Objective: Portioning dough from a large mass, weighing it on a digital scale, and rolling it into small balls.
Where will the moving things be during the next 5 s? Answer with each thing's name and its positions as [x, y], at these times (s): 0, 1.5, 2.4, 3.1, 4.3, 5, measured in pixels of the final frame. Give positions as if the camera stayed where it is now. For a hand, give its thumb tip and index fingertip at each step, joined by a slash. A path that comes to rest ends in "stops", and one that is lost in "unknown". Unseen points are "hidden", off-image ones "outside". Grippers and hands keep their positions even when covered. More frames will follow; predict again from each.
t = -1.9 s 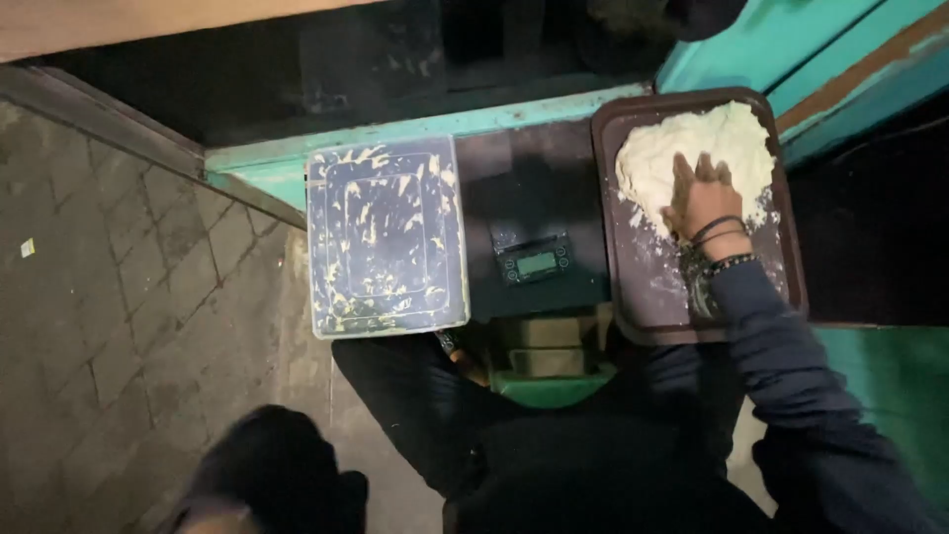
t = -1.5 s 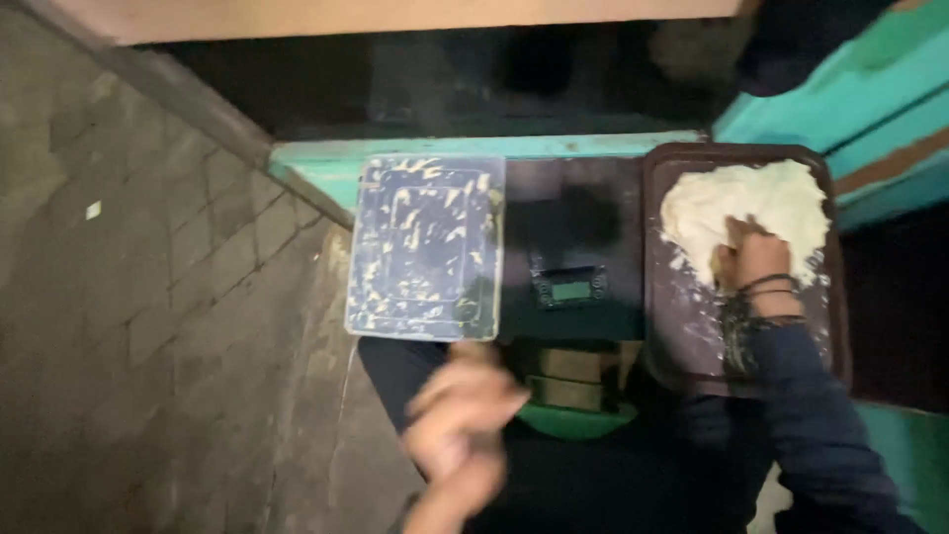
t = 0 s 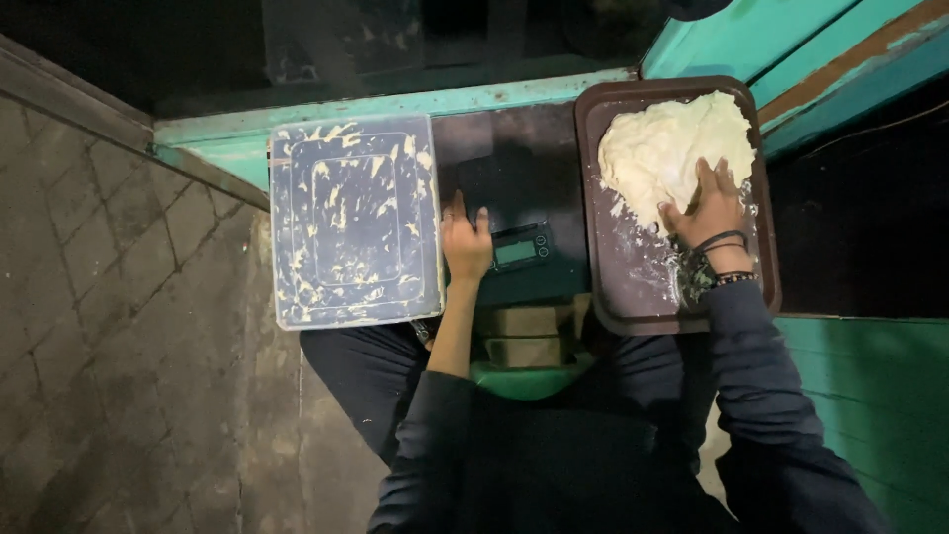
large mass of dough: [675, 153] [673, 156] [675, 154] [674, 152] [673, 154] [675, 176]
left hand: [486, 211]/[459, 192] [551, 259]/[477, 214] [535, 243]/[470, 201] [552, 258]/[478, 196] [307, 269]/[264, 266] [298, 284]/[268, 276]
right hand: [666, 208]/[701, 162] [664, 208]/[699, 166] [663, 211]/[699, 167] [664, 211]/[700, 167] [653, 207]/[661, 157] [610, 248]/[638, 213]

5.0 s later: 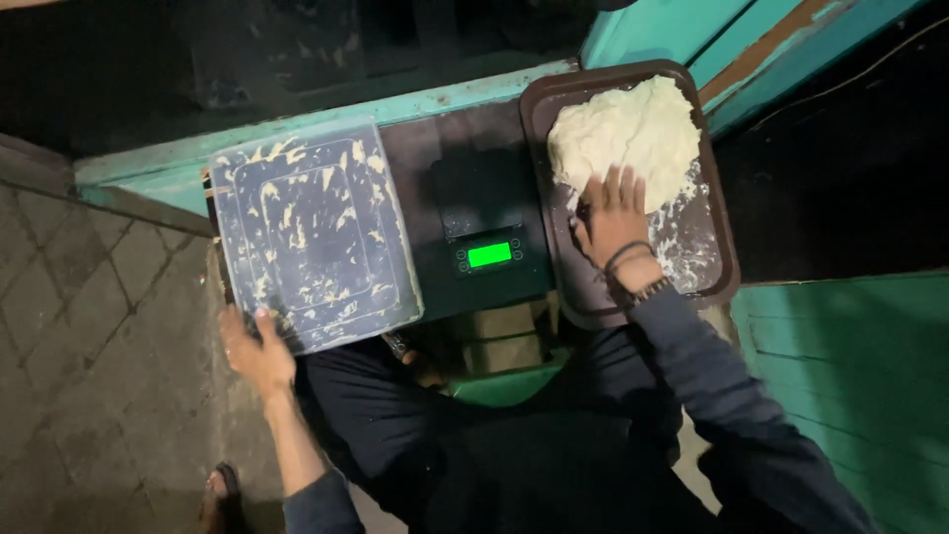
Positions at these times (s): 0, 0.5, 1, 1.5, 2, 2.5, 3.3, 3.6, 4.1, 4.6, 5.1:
large mass of dough: [624, 142] [623, 140] [617, 138] [616, 137] [616, 139] [635, 146] [636, 148] [639, 155] [633, 164] [632, 161] [639, 169]
left hand: [262, 313]/[228, 310] [573, 310]/[538, 288] [576, 311]/[557, 289] [576, 311]/[560, 289] [567, 305]/[555, 296] [565, 301]/[561, 298] [560, 298]/[557, 295] [562, 303]/[556, 297] [561, 289]/[558, 285] [559, 292]/[562, 295] [558, 289]/[561, 294]
right hand: [573, 223]/[594, 184] [604, 211]/[637, 147] [628, 183]/[636, 150] [570, 168]/[591, 97] [581, 197]/[587, 130] [557, 180]/[558, 151] [566, 202]/[577, 137] [540, 198]/[555, 134] [568, 202]/[572, 198] [551, 199]/[573, 146] [565, 170]/[577, 166]

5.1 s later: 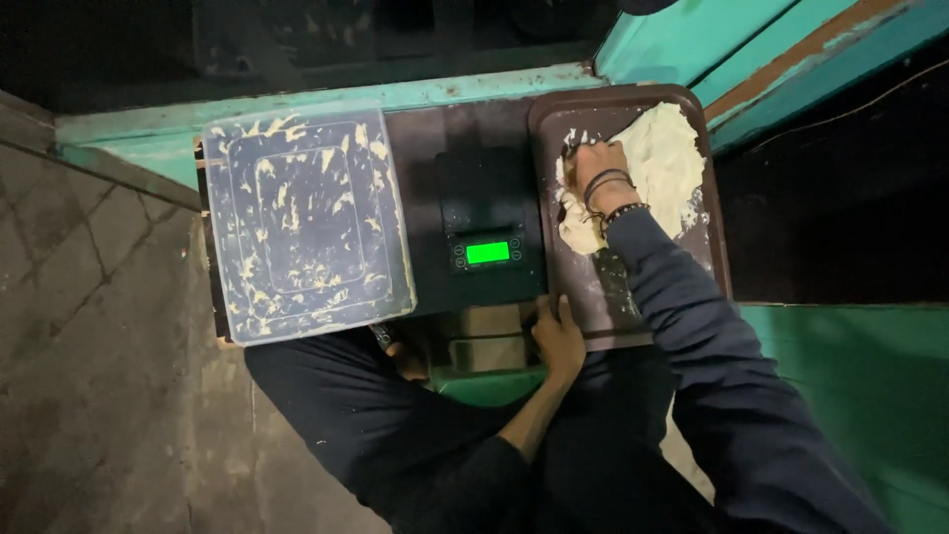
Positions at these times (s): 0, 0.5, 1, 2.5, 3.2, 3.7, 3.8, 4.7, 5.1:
large mass of dough: [645, 178] [647, 176] [628, 179] [636, 166] stops
left hand: [558, 292]/[559, 297] [560, 296]/[556, 297] [551, 298]/[563, 309] [552, 292]/[559, 320] [564, 293]/[559, 320] [481, 298]/[464, 281] [501, 303]/[486, 287] [473, 210]/[479, 190] [469, 208]/[479, 187]
right hand: [571, 172]/[583, 169] [587, 234]/[595, 230] [569, 252]/[564, 188] [606, 208]/[609, 173] [597, 202]/[599, 139] [572, 227]/[584, 169] [570, 224]/[585, 175] [596, 203]/[596, 188] [594, 204]/[594, 190]

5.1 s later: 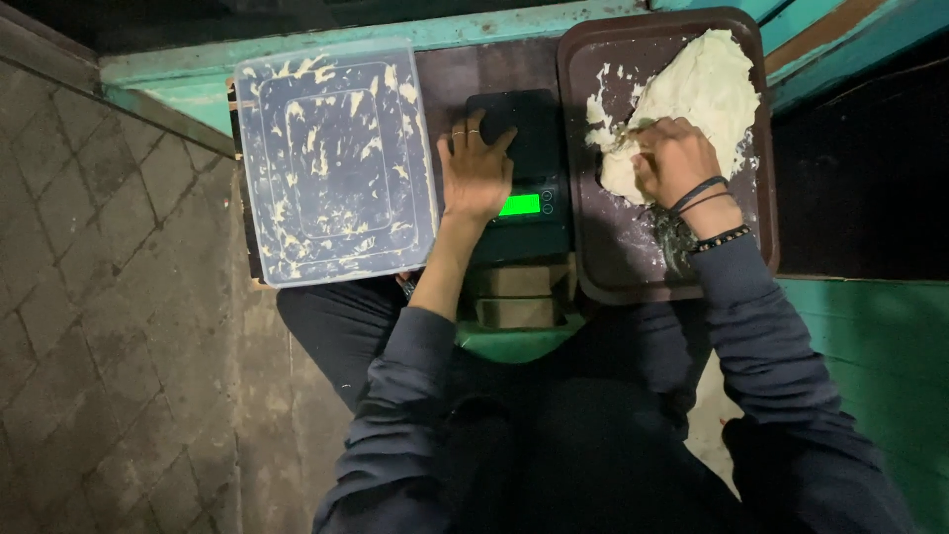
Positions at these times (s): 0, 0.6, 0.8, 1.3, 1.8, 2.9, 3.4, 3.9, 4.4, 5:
small piece of dough: hidden hidden hidden hidden hidden hidden hidden [870, 20] [759, 133] [715, 157]
left hand: [501, 160]/[512, 138] [493, 160]/[489, 121] [475, 217]/[466, 187] [488, 248]/[476, 218] [495, 247]/[484, 219] [598, 282]/[574, 250] [595, 281]/[579, 251] stops
right hand: [636, 159]/[638, 144] [636, 162]/[636, 144] [631, 165]/[634, 140] [627, 171]/[629, 135] [620, 179]/[622, 143] [652, 155]/[646, 102] [701, 145]/[693, 135] [916, 18]/[888, 15] [755, 149]/[760, 97] [687, 259]/[693, 224]

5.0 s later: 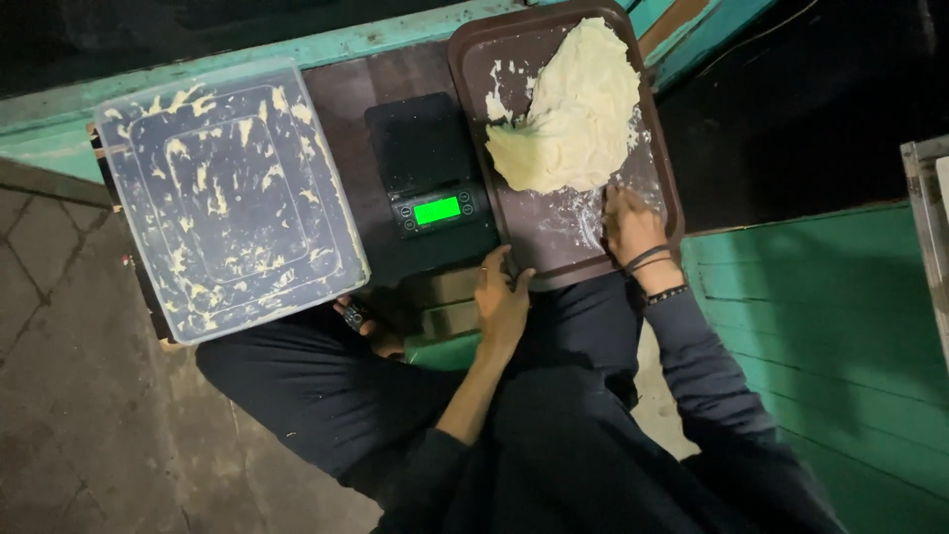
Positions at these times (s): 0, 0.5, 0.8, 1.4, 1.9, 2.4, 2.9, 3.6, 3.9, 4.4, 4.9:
small piece of dough: [609, 134] [584, 156] [599, 129] [636, 57] [641, 72] [617, 90] [599, 103] [578, 123] [590, 133] [576, 139] [601, 122]
left hand: [532, 273]/[508, 249] [530, 271]/[506, 248] [529, 269]/[507, 248] [526, 271]/[508, 247] [529, 266]/[508, 247] [531, 273]/[508, 246] [524, 270]/[504, 249] [489, 327]/[466, 342] [489, 309]/[470, 320] [486, 290]/[464, 314] [487, 287]/[459, 300]
right hand: [608, 233]/[607, 199] [574, 168]/[575, 134] [484, 147]/[490, 118] [614, 57]/[618, 59] [650, 88]/[663, 25] [614, 139]/[615, 117] [609, 104]/[598, 96] [587, 121]/[582, 111] [608, 130]/[582, 107] [590, 132]/[583, 125] [632, 101]/[597, 94]

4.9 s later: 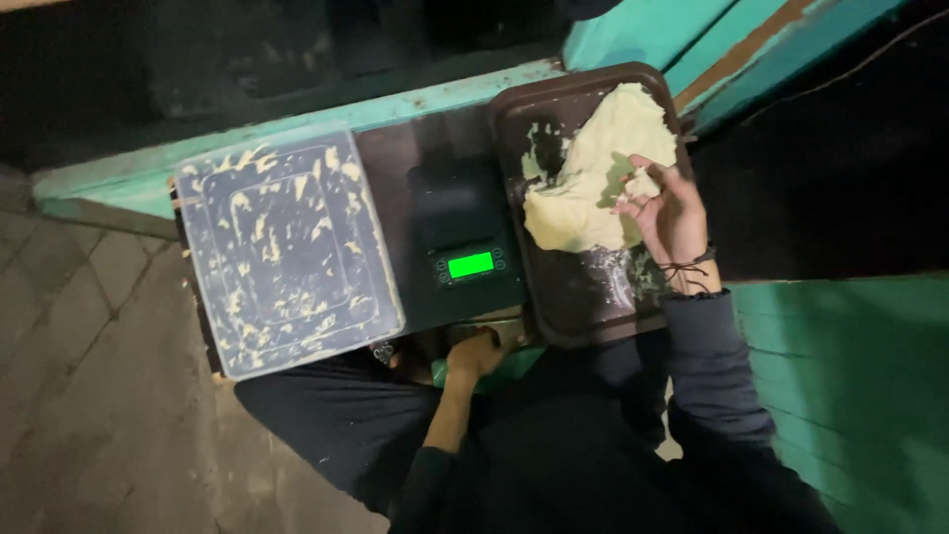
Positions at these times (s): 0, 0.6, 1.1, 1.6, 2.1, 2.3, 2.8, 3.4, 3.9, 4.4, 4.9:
small piece of dough: [641, 185] [464, 203] [465, 202] [465, 202] [465, 202] [465, 202] [466, 197] [510, 166] [535, 293] [547, 287] [533, 273]
left hand: [520, 335]/[492, 344] [509, 345]/[495, 358] [518, 335]/[503, 344] [509, 343]/[497, 353] [513, 337]/[498, 350] [513, 338]/[499, 345] [510, 338]/[497, 346] [516, 337]/[505, 334] [563, 300]/[539, 266] [550, 280]/[554, 278] [538, 272]/[540, 269]
right hand: [672, 170]/[637, 159] [471, 189]/[465, 162] [616, 152]/[613, 154] [609, 184]/[605, 173] [560, 195]/[550, 187] [484, 219]/[490, 185] [468, 206]/[477, 167] [506, 182]/[520, 147] [553, 298]/[538, 283] [565, 291]/[560, 279] [615, 275]/[613, 267]

